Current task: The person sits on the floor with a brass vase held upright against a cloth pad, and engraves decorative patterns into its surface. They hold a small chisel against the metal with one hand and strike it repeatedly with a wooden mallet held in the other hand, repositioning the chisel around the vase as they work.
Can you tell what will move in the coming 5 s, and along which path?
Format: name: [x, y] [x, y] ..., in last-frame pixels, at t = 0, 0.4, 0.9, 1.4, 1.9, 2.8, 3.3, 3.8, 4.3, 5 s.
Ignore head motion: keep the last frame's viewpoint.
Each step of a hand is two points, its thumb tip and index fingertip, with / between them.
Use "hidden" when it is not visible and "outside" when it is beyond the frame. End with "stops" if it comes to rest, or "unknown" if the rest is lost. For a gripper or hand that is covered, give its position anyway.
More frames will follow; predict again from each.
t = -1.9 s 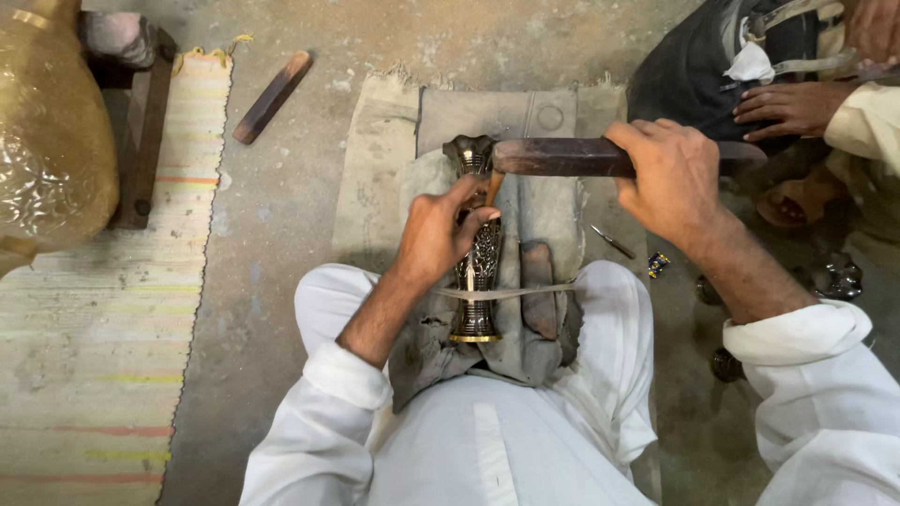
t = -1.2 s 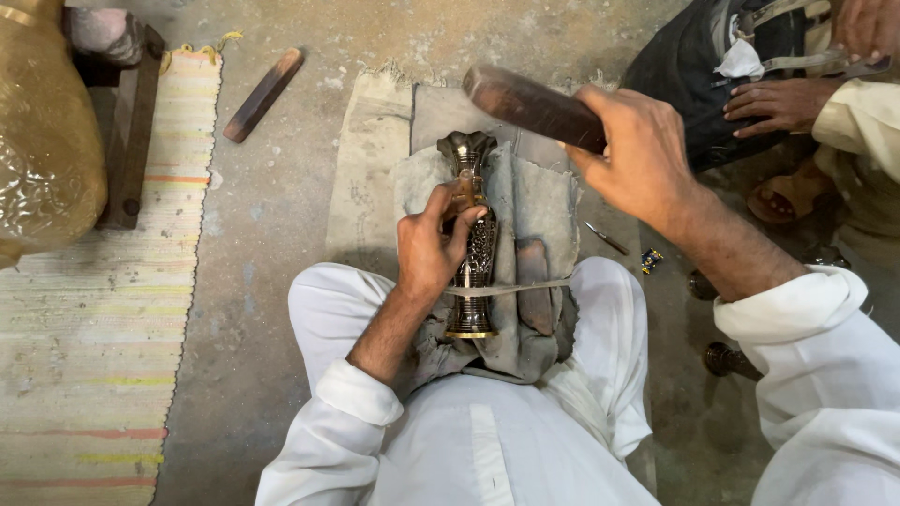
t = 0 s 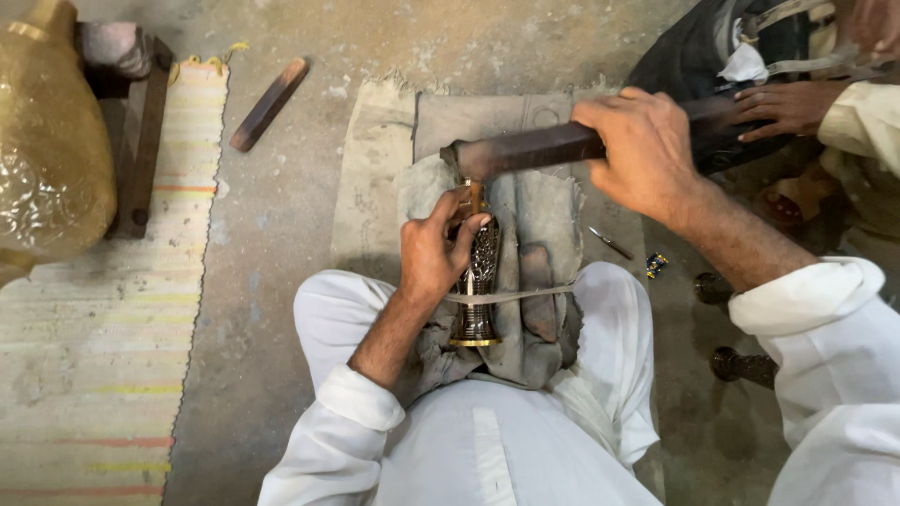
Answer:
long dark wooden mallet stick: [598, 139] [605, 139] [624, 155] [580, 215] [594, 180] [623, 165] [619, 164] [607, 158] [609, 144] [609, 155]
small orange-handled chisel: [472, 201] [476, 202] [454, 197] [453, 193] [473, 202] [476, 201] stops
left hand: [489, 212]/[469, 180] [491, 215]/[472, 185] [472, 207]/[461, 182] [470, 209]/[461, 181] [476, 219]/[477, 184] [492, 217]/[482, 176] [489, 217]/[481, 178] [481, 223]/[480, 183] stops
right hand: [596, 154]/[586, 131] [602, 151]/[588, 128] [617, 174]/[600, 145] [572, 254]/[576, 241] [581, 196]/[597, 169] [615, 181]/[605, 152] [615, 178]/[607, 151] [604, 178]/[604, 147] [595, 166]/[619, 149] [616, 183]/[619, 148]

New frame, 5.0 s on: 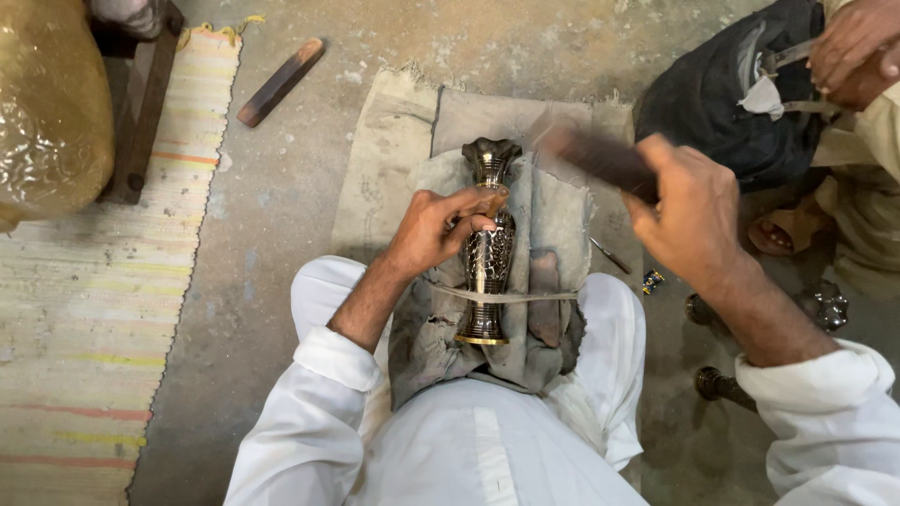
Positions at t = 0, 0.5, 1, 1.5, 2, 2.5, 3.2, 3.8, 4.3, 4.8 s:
long dark wooden mallet stick: [626, 169] [613, 210] [589, 233] [598, 221] [640, 168] [629, 176] [628, 169] [653, 158] [613, 200] [637, 205]
small orange-handled chisel: [494, 204] [464, 227] [560, 331] [510, 189] [512, 193] [512, 196] [514, 195] [511, 194] [512, 202] [514, 203]
left hand: [491, 220]/[500, 180] [474, 244]/[472, 247] [539, 349]/[560, 321] [515, 210]/[511, 173] [513, 216]/[505, 182] [514, 215]/[506, 183] [512, 216]/[507, 184] [513, 217]/[505, 187] [511, 223]/[513, 188] [514, 224]/[516, 192]
right hand: [629, 197]/[637, 163] [610, 232]/[629, 216] [578, 263]/[592, 243] [587, 255]/[592, 237] [612, 194]/[630, 179] [619, 196]/[638, 177] [615, 193]/[636, 172] [635, 187]/[651, 162] [606, 228]/[627, 210] [633, 220]/[634, 194]

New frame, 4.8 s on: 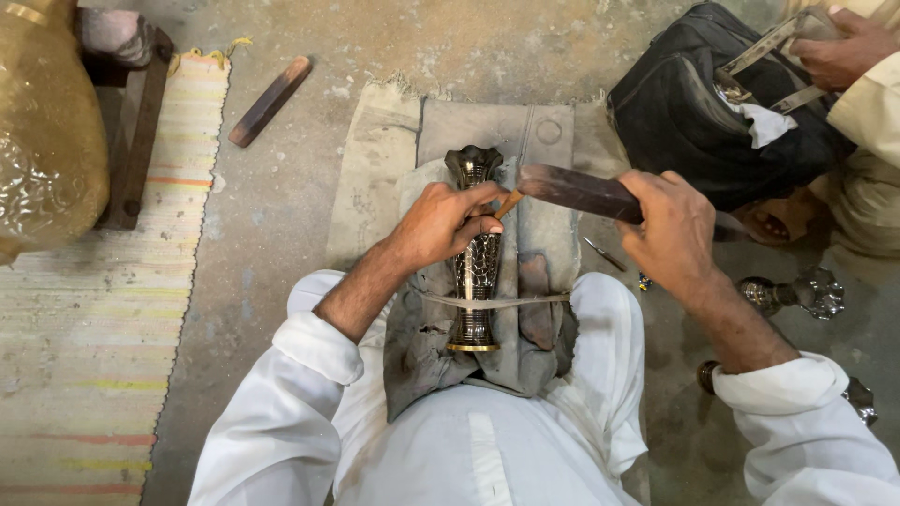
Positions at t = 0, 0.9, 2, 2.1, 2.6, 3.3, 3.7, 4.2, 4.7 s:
long dark wooden mallet stick: [626, 202] [625, 200] [633, 189] [634, 179] [602, 218] [624, 200] [627, 202] [622, 191] [634, 172]
right hand: [623, 218]/[621, 192] [625, 219]/[630, 191] [625, 206]/[643, 185] [625, 200]/[641, 177] [591, 252]/[603, 230] [619, 213]/[617, 190] [620, 215]/[617, 188] [610, 205]/[624, 186] [610, 204]/[625, 180]

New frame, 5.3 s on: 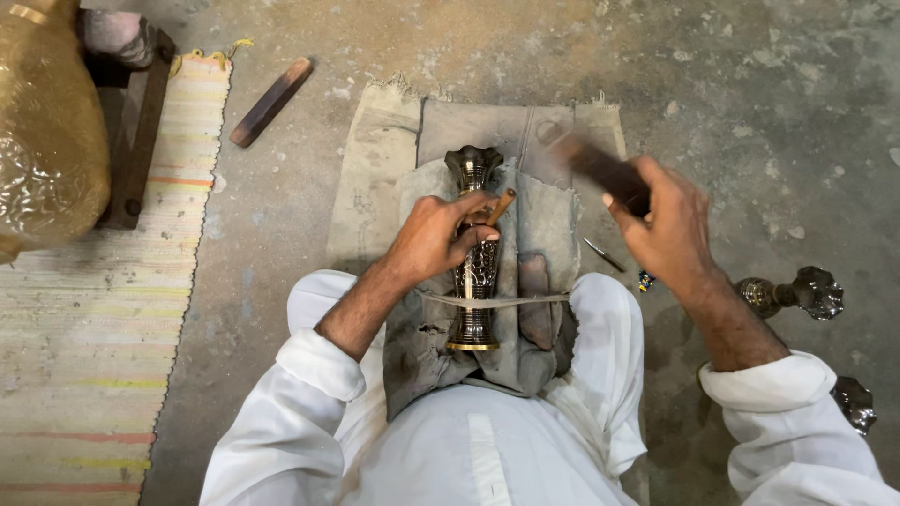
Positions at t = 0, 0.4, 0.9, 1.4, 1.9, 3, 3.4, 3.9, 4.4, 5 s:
long dark wooden mallet stick: [619, 179] [617, 214] [628, 219] [631, 200] [632, 200] [610, 227] [624, 230] [620, 219] [633, 200] [636, 236]
small orange-handled chisel: [499, 209] [499, 207] [507, 221] [510, 217] [510, 218] [505, 225] [504, 227] [505, 224] [505, 227] [498, 230]
left hand: [495, 235]/[495, 200] [498, 235]/[500, 196] [508, 243]/[508, 210] [508, 240]/[508, 209] [507, 240]/[509, 209] [501, 251]/[503, 219] stops
right hand: [621, 206]/[620, 183] [610, 236]/[624, 218] [625, 228]/[621, 210] [611, 222]/[630, 212] [609, 222]/[628, 211] [599, 243]/[613, 223] [620, 237]/[617, 214] [614, 232]/[618, 213] [605, 221]/[622, 202] [629, 250]/[623, 221]

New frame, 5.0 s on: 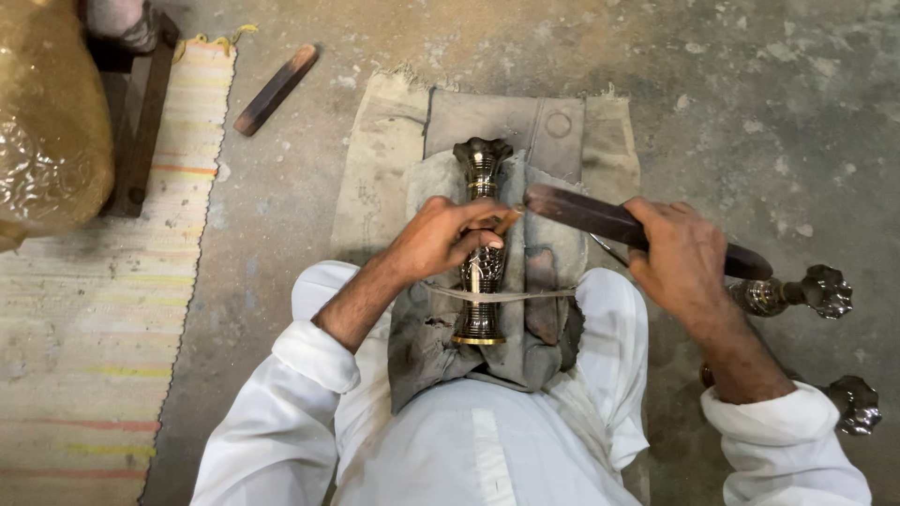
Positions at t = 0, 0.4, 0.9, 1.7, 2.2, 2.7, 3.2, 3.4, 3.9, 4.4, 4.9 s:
long dark wooden mallet stick: [644, 232] [610, 249] [633, 250] [630, 249] [628, 246] [661, 238] [634, 264] [598, 274] [661, 272] [635, 262] [634, 264]
small orange-handled chisel: [505, 224] [519, 236] [517, 240] [517, 240] [517, 239] [517, 242] [502, 229] [513, 226] [528, 244] stops
left hand: [500, 243]/[507, 212] [510, 258]/[519, 228] [510, 263]/[518, 235] [511, 260]/[519, 232] [508, 257]/[520, 232] [508, 260]/[520, 235] [501, 249]/[515, 221] [508, 251]/[516, 220] [516, 267]/[526, 239] stops
right hand: [636, 246]/[631, 216] [594, 273]/[609, 256] [635, 258]/[639, 229] [626, 259]/[627, 232] [626, 260]/[634, 231] [627, 251]/[650, 235] [635, 277]/[631, 256] [576, 302]/[581, 284] [619, 284]/[632, 270] [616, 272]/[635, 256] [620, 275]/[639, 263]

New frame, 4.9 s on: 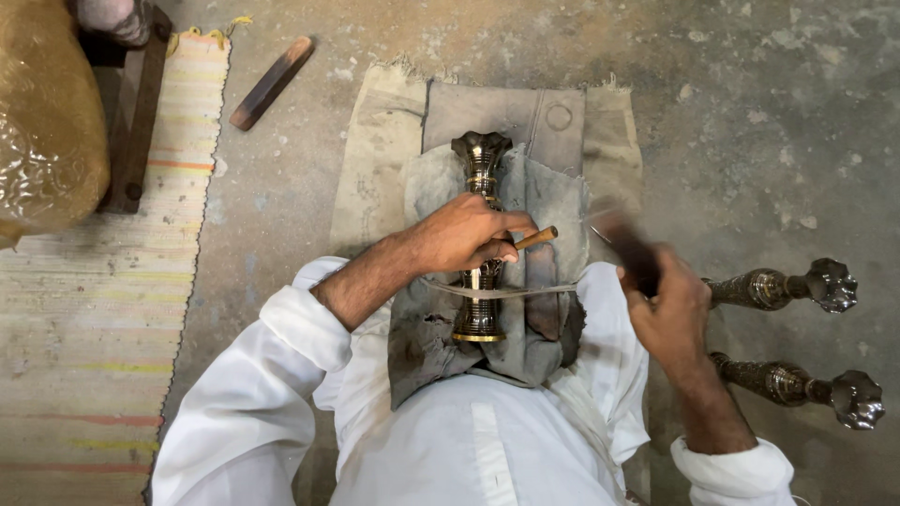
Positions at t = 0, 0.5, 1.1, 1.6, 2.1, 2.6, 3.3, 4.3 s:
long dark wooden mallet stick: [636, 259] [637, 269] [609, 259] [630, 228] [634, 215] [632, 213] [628, 236] [587, 309]
small orange-handled chisel: [532, 240] [531, 237] [507, 227] [504, 231] [505, 231] [506, 231] [475, 246] [470, 224]
left hand: [519, 260]/[532, 232] [518, 260]/[533, 231] [507, 250]/[505, 212] [506, 251]/[498, 220] [508, 249]/[499, 219] [507, 251]/[500, 223] [496, 265]/[485, 251] [474, 247]/[472, 217]
right hand: [621, 269]/[641, 257] [638, 282]/[645, 256] [596, 289]/[613, 259] [622, 234]/[620, 215] [622, 225]/[620, 202] [622, 218]/[622, 201] [610, 256]/[623, 232] [565, 304]/[556, 299]

